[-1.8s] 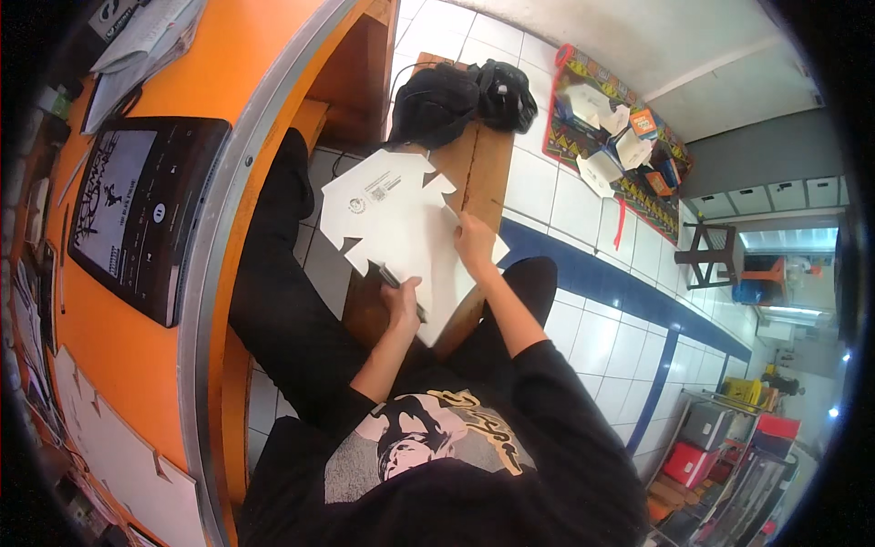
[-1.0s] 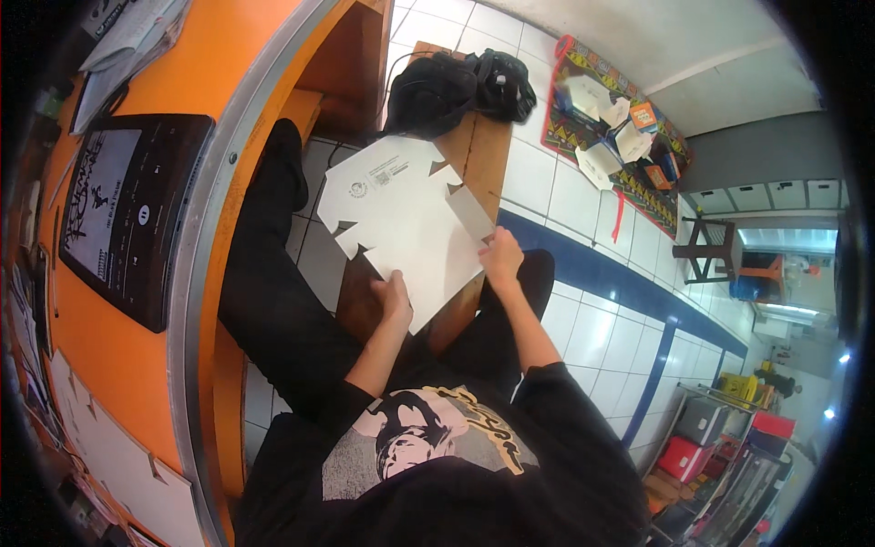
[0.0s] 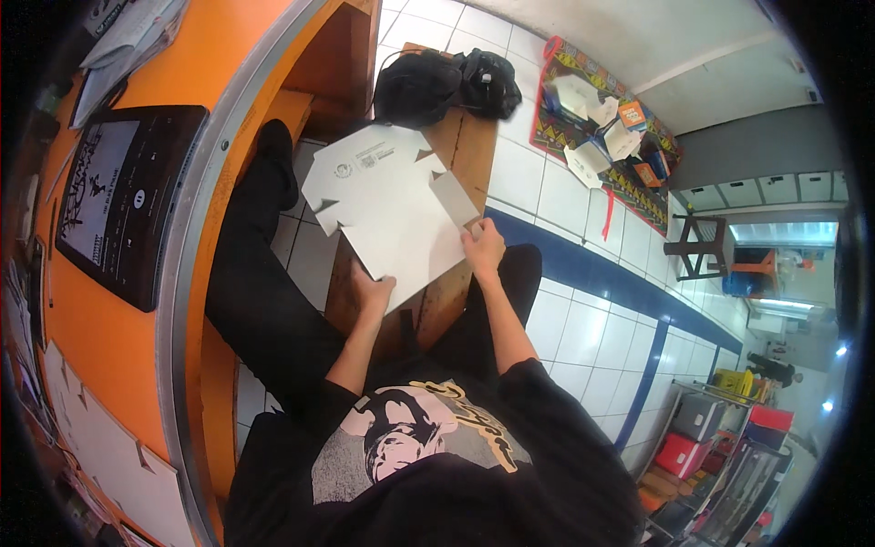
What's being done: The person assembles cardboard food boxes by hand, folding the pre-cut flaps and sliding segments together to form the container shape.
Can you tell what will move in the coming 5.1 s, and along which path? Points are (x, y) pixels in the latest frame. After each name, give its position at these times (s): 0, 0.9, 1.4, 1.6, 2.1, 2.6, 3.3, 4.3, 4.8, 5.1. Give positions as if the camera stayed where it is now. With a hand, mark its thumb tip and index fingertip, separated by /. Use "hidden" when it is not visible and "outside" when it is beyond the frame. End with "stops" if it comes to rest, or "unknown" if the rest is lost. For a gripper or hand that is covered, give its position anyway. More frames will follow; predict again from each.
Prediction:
stack of flat white cardboard box blanks: (391, 213) (398, 203) (402, 202) (405, 202) (411, 211) (411, 232) stops
left hand: (392, 279)/(361, 255) (362, 269)/(347, 266) (390, 284)/(381, 259) (373, 268)/(358, 251) (369, 268)/(355, 263) (367, 294)/(356, 283) (358, 220)/(332, 217) (389, 213)/(388, 205) (395, 232)/(391, 212) (400, 298)/(404, 268)
right hand: (466, 234)/(479, 225) (445, 259)/(458, 257) (448, 260)/(458, 258) (449, 263)/(456, 257) (489, 230)/(471, 243) (459, 187)/(449, 195) (440, 206)/(440, 206) (451, 216)/(459, 208) (414, 315)/(409, 282) (426, 302)/(417, 283)

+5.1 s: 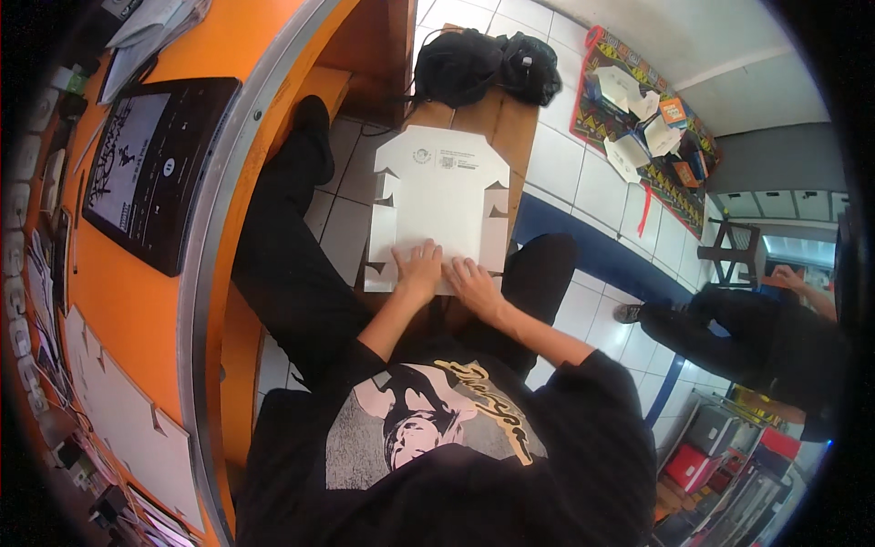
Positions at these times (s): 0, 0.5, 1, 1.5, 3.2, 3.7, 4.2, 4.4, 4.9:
stack of flat white cardboard box blanks: (439, 212) (439, 214) (437, 213) (443, 203) (439, 213) (442, 204) (432, 216) (458, 245) (467, 238)
left hand: (431, 279)/(436, 249) (437, 274)/(437, 250) (433, 269)/(431, 264) (437, 269)/(430, 250) (424, 230)/(419, 216) (415, 207)/(396, 196) (379, 174)/(368, 150) (425, 183)/(412, 152) (390, 200)/(364, 179)
right hand: (456, 285)/(448, 265) (453, 288)/(448, 268) (458, 280)/(452, 269) (467, 272)/(461, 260) (479, 191)/(462, 175) (463, 160)/(455, 153) (502, 242)/(491, 238) (512, 297)/(503, 288) (525, 258)/(569, 245)

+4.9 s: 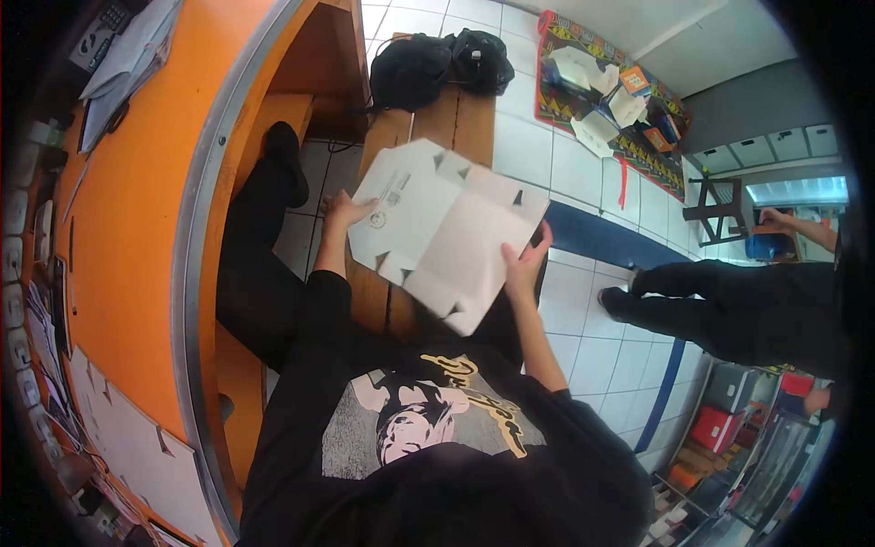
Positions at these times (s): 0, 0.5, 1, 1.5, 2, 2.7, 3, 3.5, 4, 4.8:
stack of flat white cardboard box blanks: (444, 232) (425, 214) (436, 213) (458, 216) (411, 217) (429, 175) stops
blue and orange cardboard food box: hidden hidden hidden hidden hidden (393, 150) (374, 177) (402, 178) (401, 225) (428, 328)
left hand: (369, 210)/(341, 194) (363, 201)/(354, 191) (365, 197)/(355, 189) (446, 216)/(436, 205) (377, 151)/(382, 135) (430, 181)/(428, 192) (363, 161)/(374, 160) (392, 172)/(402, 164) (418, 247)/(412, 222) (436, 365)/(443, 340)
right hand: (505, 244)/(547, 225) (489, 204)/(510, 182) (408, 219)/(419, 191) (411, 233)/(411, 219) (444, 204)/(481, 175) (432, 210)/(429, 198) (484, 256)/(483, 213) (420, 251)/(422, 203) (437, 279)/(445, 213) (452, 361)/(444, 341)

